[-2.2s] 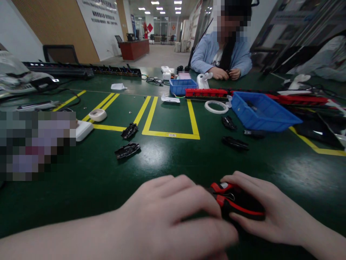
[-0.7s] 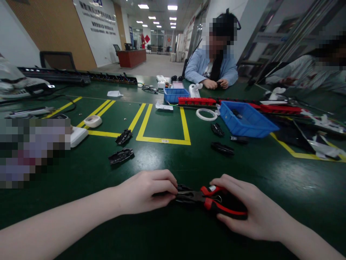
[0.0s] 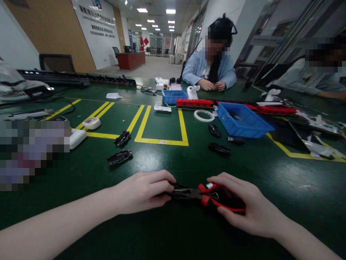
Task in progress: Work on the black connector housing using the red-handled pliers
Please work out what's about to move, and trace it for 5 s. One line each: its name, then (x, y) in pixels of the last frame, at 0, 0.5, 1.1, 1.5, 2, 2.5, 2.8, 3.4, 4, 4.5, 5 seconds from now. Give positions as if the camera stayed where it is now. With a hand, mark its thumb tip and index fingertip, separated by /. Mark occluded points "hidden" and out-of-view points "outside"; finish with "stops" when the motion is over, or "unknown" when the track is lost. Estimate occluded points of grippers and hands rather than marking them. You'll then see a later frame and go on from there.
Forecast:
red-handled pliers: (209, 196) (206, 193) (205, 194) (206, 194) (207, 195) (208, 193) (211, 189) (207, 196) stops
black connector housing: (177, 193) (176, 191) (176, 190) (176, 189) (176, 189) (176, 188) (174, 186) (169, 181) stops
left hand: (166, 197)/(171, 193) (166, 194)/(170, 192) (167, 193)/(172, 191) (167, 193)/(172, 190) (166, 193)/(172, 190) (167, 193)/(172, 191) (167, 190)/(171, 188) (169, 191)/(169, 188) (169, 193)/(170, 190) stops
right hand: (218, 201)/(206, 181) (215, 204)/(206, 177) (213, 201)/(205, 180) (212, 200)/(205, 178) (213, 202)/(205, 183) (214, 200)/(206, 182) (218, 194)/(210, 175) (214, 204)/(206, 181) (212, 204)/(204, 182) stops

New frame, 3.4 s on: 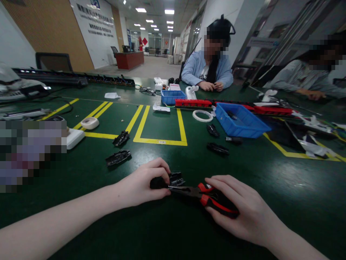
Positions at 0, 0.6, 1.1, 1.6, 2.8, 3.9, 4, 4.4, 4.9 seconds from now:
black connector housing: (168, 181) (168, 183) (168, 183) (168, 184) (169, 187) (170, 189) stops
left hand: (168, 191)/(168, 188) (168, 193)/(168, 190) (167, 194)/(168, 189) (168, 196)/(168, 190) (170, 198)/(174, 191) (170, 200)/(173, 190) (172, 201)/(174, 192) stops

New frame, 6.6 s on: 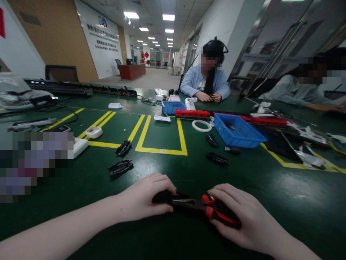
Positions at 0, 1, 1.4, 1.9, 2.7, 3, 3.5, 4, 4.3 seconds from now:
red-handled pliers: (209, 207) (208, 205) (208, 205) (208, 207) (207, 208) (206, 208) (205, 208) (206, 198) (205, 193)
black connector housing: (171, 198) (172, 198) (171, 199) (171, 200) (170, 199) (170, 199) (169, 199) (165, 192) (165, 190)
left hand: (172, 210)/(176, 196) (171, 208)/(174, 201) (170, 209)/(174, 200) (170, 210)/(174, 201) (169, 211)/(172, 203) (169, 210)/(170, 203) (169, 204)/(169, 203) (168, 200)/(169, 199) (168, 197)/(168, 197)
right hand: (216, 214)/(207, 193) (218, 211)/(208, 193) (216, 212)/(208, 192) (216, 213)/(207, 193) (214, 214)/(206, 194) (212, 214)/(205, 194) (212, 214)/(204, 192) (213, 204)/(206, 185) (210, 199)/(205, 182)

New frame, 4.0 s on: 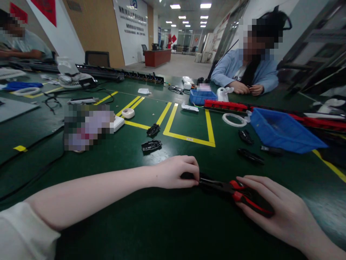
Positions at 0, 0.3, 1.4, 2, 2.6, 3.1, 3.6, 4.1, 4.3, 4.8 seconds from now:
red-handled pliers: (237, 192) (236, 188) (242, 182) stops
black connector housing: (194, 177) (194, 175) (191, 186) (196, 187) (197, 191) stops
left hand: (196, 184)/(197, 184) (197, 182)/(196, 181) (199, 193)/(199, 195) (204, 200)/(204, 197) (199, 204)/(206, 193) (204, 207)/(205, 188) (203, 209)/(196, 188) (203, 208)/(197, 189) (202, 208)/(201, 190) (201, 206)/(203, 194)
right hand: (244, 200)/(238, 180) (240, 195)/(236, 177) (203, 195)/(196, 192) (209, 193)/(203, 193) (215, 199)/(207, 198) (217, 199)/(206, 187) (218, 200)/(210, 187) (217, 203)/(209, 188) (215, 202)/(206, 188) (214, 200)/(204, 190)

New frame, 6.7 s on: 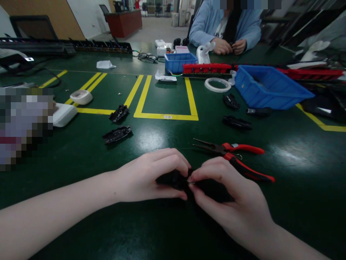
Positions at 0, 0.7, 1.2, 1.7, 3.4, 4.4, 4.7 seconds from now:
black connector housing: (175, 180) (193, 192) (196, 203) (195, 202) (183, 173) (173, 155) (173, 155)
left hand: (187, 198)/(187, 180) (202, 225)/(203, 174) (204, 252)/(209, 189) (205, 253)/(205, 190) (186, 179)/(190, 174) (171, 155)/(176, 155) (173, 159)/(175, 155)
right hand: (198, 180)/(192, 181) (209, 188)/(209, 191) (205, 197)/(205, 204) (202, 195)/(208, 207) unknown

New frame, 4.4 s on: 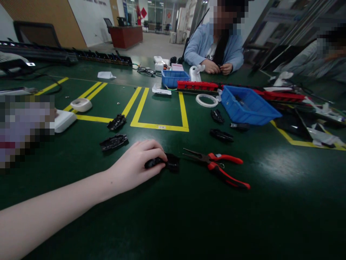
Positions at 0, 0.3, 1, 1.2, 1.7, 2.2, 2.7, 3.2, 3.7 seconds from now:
red-handled pliers: (214, 162) (214, 162) (213, 155) (214, 156) (213, 150) (207, 153) (210, 155) (204, 167) (204, 158)
black connector housing: (164, 162) (164, 162) (169, 164) (170, 165) (174, 169) stops
left hand: (162, 162)/(166, 162) (164, 166)/(165, 162) (165, 170)/(173, 163) (168, 172)/(174, 163) (166, 166)/(174, 164) (165, 166)/(170, 167) (166, 169)/(171, 166) (165, 169)/(170, 165) (165, 169)/(173, 164)

